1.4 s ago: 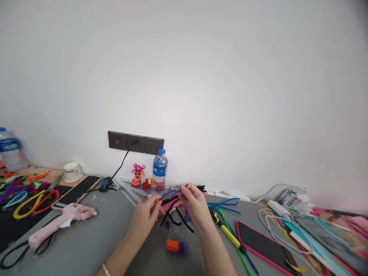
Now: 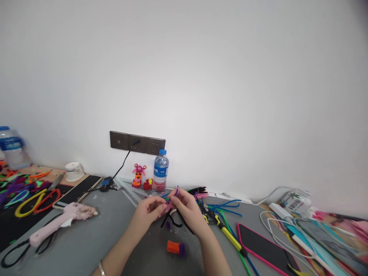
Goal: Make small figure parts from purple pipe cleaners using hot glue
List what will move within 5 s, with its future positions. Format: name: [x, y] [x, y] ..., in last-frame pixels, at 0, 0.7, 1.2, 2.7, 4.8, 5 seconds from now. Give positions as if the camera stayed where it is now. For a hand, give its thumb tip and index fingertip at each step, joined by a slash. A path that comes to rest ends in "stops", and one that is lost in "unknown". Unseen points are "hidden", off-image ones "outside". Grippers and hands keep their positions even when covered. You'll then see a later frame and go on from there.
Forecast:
short purple pipe cleaner piece: [172, 197] [165, 203] [161, 200] [175, 240] [192, 257] [165, 205]
left hand: [167, 204]/[167, 206] [164, 203]/[156, 209] [160, 195]/[153, 208] [169, 257]/[175, 252] [196, 271]/[197, 267] [170, 214]/[169, 216]
right hand: [171, 195]/[169, 199] [166, 202]/[169, 206] [162, 202]/[165, 206] [176, 247]/[174, 240] [142, 220]/[138, 204] [154, 203]/[150, 199]

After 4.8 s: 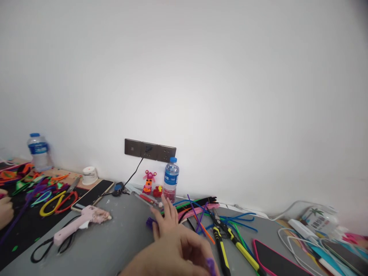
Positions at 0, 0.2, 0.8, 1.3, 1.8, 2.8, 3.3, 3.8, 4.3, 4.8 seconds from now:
short purple pipe cleaner piece: [211, 266] [179, 212] [177, 214] [178, 219] [178, 218] [178, 216] [181, 218] [180, 223] [177, 212] [174, 209]
left hand: outside [186, 222]/[184, 224] [182, 215]/[180, 223] [180, 214]/[180, 225] [180, 215]/[178, 224] [181, 215]/[177, 218] [182, 216]/[177, 224] [183, 220]/[178, 227] [178, 211]/[175, 219] [176, 207]/[175, 214]
right hand: [153, 227]/[149, 210] [165, 210]/[161, 206] [174, 204]/[176, 210] [176, 207]/[180, 209] [174, 206]/[178, 208] [179, 211]/[180, 216] [179, 210]/[182, 213] [178, 211]/[181, 214] [179, 211]/[179, 216] [177, 213]/[177, 217]

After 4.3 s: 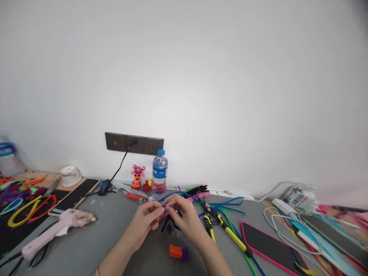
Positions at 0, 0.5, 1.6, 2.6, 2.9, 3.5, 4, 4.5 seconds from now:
short purple pipe cleaner piece: [164, 208] [162, 205] [165, 206] [170, 225] [172, 232] [169, 226] [164, 208] [168, 220]
left hand: [165, 206]/[163, 215] [163, 203]/[163, 209] [163, 206]/[163, 210] [174, 229]/[171, 232] [174, 234]/[173, 237] [174, 227]/[166, 234] [165, 210]/[161, 218] [168, 211]/[172, 229]
right hand: [167, 206]/[167, 211] [165, 208]/[164, 213] [166, 205]/[166, 207] [170, 224]/[170, 223] [171, 227]/[169, 226] [168, 221]/[170, 222] [165, 207]/[168, 212] [171, 212]/[171, 215]

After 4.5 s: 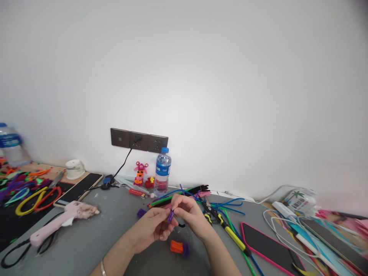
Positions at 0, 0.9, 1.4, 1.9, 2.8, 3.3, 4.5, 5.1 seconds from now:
short purple pipe cleaner piece: [171, 216] [170, 206] [165, 201] [160, 202] [166, 201] [166, 204] [156, 199] [155, 195]
left hand: [171, 207]/[175, 225] [169, 203]/[172, 215] [166, 198]/[167, 208] [163, 198]/[166, 202] [167, 200]/[165, 202] [166, 203]/[165, 207] [156, 193]/[154, 194] [158, 194]/[153, 191]
right hand: [174, 209]/[174, 211] [171, 202]/[173, 207] [169, 202]/[168, 209] [164, 206]/[160, 204] [169, 200]/[168, 206] [168, 202]/[170, 206] [183, 197]/[182, 201] [191, 208]/[190, 208]

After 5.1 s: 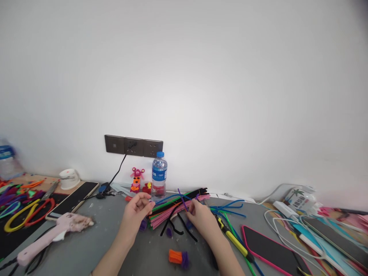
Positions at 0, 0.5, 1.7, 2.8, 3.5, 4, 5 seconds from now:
short purple pipe cleaner piece: [152, 202] [147, 195] [147, 195] [153, 212] hidden hidden hidden
purple pipe cleaner length: [195, 199] [195, 201] [204, 197] [180, 212] [178, 214] [177, 215] [175, 204]
left hand: [154, 200]/[150, 198] [147, 197]/[146, 193] [148, 195]/[146, 193] [150, 216]/[155, 214] [152, 210]/[156, 209] [149, 210]/[152, 210] [165, 214]/[162, 217]
right hand: [190, 214]/[189, 214] [187, 209]/[192, 216] [211, 202]/[205, 201] [183, 217]/[178, 217] [182, 219]/[177, 220] [182, 220]/[178, 222] [168, 208]/[167, 212]

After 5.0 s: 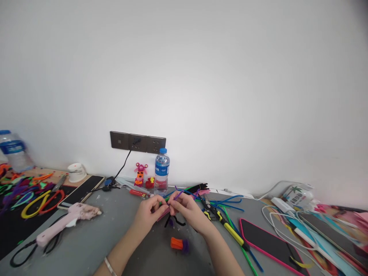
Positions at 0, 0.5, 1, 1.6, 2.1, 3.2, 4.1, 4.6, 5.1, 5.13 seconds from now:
purple pipe cleaner length: [177, 196] [184, 192] [178, 200] [181, 202] [180, 203] [181, 201] [182, 200] [182, 202] [182, 206] [182, 206]
left hand: [167, 205]/[165, 209] [163, 195]/[167, 201] [162, 198]/[172, 194] [162, 199]/[174, 196] [166, 208]/[172, 194] [169, 203]/[167, 202] [171, 206]/[169, 204] [171, 206]/[168, 204] [171, 208]/[167, 208] [171, 209]/[167, 209]
right hand: [171, 199]/[169, 203] [180, 192]/[179, 194] [170, 204]/[171, 203] [171, 207]/[172, 208] [172, 208]/[171, 209] [171, 202]/[173, 205] [172, 201]/[173, 203] [172, 203]/[174, 208] [171, 209]/[172, 208] [171, 209]/[172, 209]

